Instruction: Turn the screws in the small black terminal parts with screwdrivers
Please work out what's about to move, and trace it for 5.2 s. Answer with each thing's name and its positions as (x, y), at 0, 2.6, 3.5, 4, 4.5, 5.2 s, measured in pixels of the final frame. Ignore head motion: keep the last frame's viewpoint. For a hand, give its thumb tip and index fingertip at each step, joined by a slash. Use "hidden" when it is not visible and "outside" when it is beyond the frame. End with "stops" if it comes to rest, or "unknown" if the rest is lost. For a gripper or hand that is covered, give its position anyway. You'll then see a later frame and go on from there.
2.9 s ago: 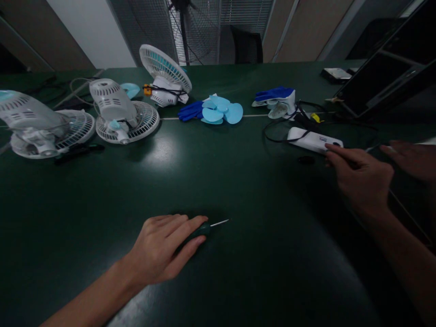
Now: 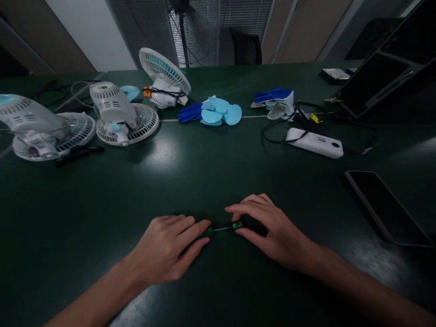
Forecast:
green-handled screwdriver: (206, 233) (202, 221) (202, 221) (202, 222) (198, 216) (188, 204)
small black terminal part: (244, 223) (232, 231) stops
tiny green terminal piece: (236, 225) (246, 221) (246, 221) (246, 221) (246, 221) (269, 189)
smartphone: (386, 207) hidden hidden (377, 194) (375, 195) (381, 196)
left hand: (204, 240)/(212, 225) (199, 233)/(206, 214) (198, 232)/(206, 213) (198, 233)/(205, 214) (195, 227)/(201, 209) (189, 213)/(192, 200)

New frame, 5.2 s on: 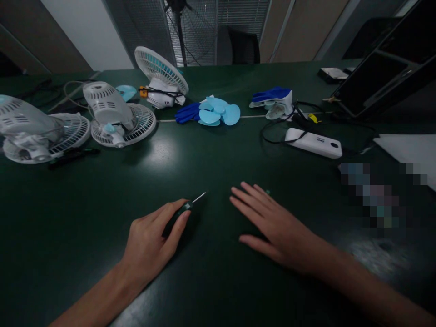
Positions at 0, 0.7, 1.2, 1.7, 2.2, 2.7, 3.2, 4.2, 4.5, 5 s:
small black terminal part: (229, 236) (229, 236) (229, 236) (229, 236) (229, 236) (304, 162) (306, 162) (306, 161) (306, 161) (306, 166)
right hand: (247, 241)/(233, 199) (322, 165)/(312, 151) (322, 170)/(317, 166) (332, 161)/(330, 156) (326, 158)/(324, 152) (307, 161)/(309, 153) (305, 161)/(307, 154) (306, 162)/(310, 153) (303, 164)/(306, 153) (296, 165)/(293, 159)

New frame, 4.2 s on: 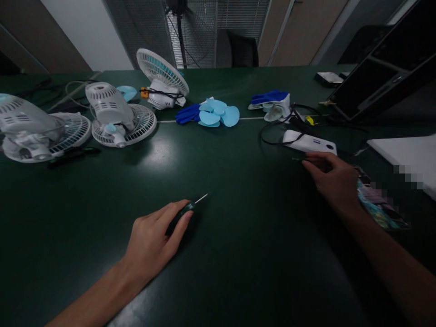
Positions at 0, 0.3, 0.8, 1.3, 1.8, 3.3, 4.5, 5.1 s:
green-handled screwdriver: (187, 209) (187, 209) (187, 209) (188, 209) (188, 209) (188, 210) (199, 222) (200, 238)
small black terminal part: (304, 162) (303, 162) (303, 166) (304, 166) (308, 165) hidden (252, 198) (234, 232)
left hand: (188, 218)/(191, 204) (189, 218)/(191, 202) (188, 218)/(191, 204) (188, 219)/(191, 203) (188, 218)/(191, 203) (188, 219)/(192, 204) (196, 232)/(202, 215) (196, 244)/(207, 232)
right hand: (304, 163)/(307, 154) (300, 164)/(303, 154) (294, 166)/(291, 160) (294, 165)/(294, 163) (304, 164)/(305, 162) unknown

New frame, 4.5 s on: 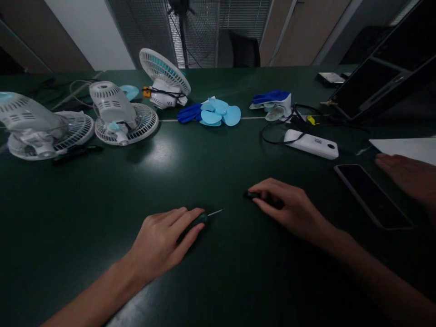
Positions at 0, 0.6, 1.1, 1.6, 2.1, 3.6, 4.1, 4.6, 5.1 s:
green-handled screwdriver: (200, 219) (202, 234) (205, 229) (203, 237) (206, 224) (200, 220) stops
small black terminal part: (253, 195) (235, 227) (235, 229) (236, 228) (237, 230) hidden (309, 164) stops
left hand: (198, 228)/(204, 212) (197, 240)/(208, 228) (196, 235)/(205, 219) (197, 242)/(208, 232) (203, 235)/(209, 216) (197, 230)/(202, 212) stops
right hand: (260, 202)/(250, 191) (241, 235)/(231, 223) (240, 237)/(228, 221) (240, 237)/(225, 215) (236, 239)/(221, 210) unknown

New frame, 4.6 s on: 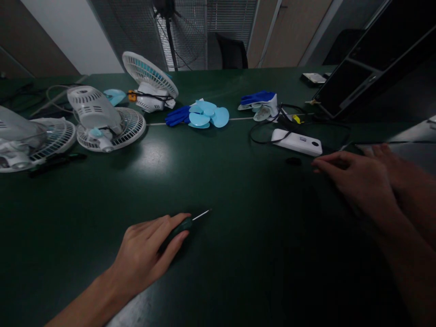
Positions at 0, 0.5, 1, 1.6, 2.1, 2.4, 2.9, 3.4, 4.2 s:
small black terminal part: (294, 162) (293, 162) (291, 160) (294, 160) (294, 160) (294, 161) (295, 161) (295, 160) (285, 165)

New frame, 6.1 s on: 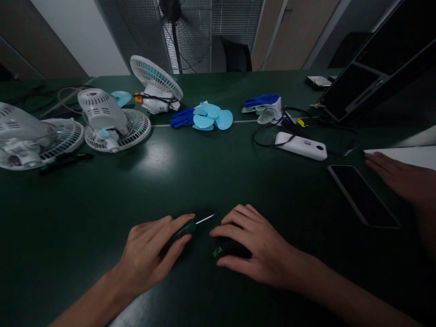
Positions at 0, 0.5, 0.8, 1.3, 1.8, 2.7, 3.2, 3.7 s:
small black terminal part: (228, 248) (284, 187) (305, 165) stops
right hand: (223, 262)/(213, 237) (265, 194)/(256, 187) (302, 167)/(299, 162) (309, 162)/(305, 158) (315, 161)/(316, 156) (311, 164)/(311, 159) (306, 166)/(307, 158) (302, 167)/(305, 160)

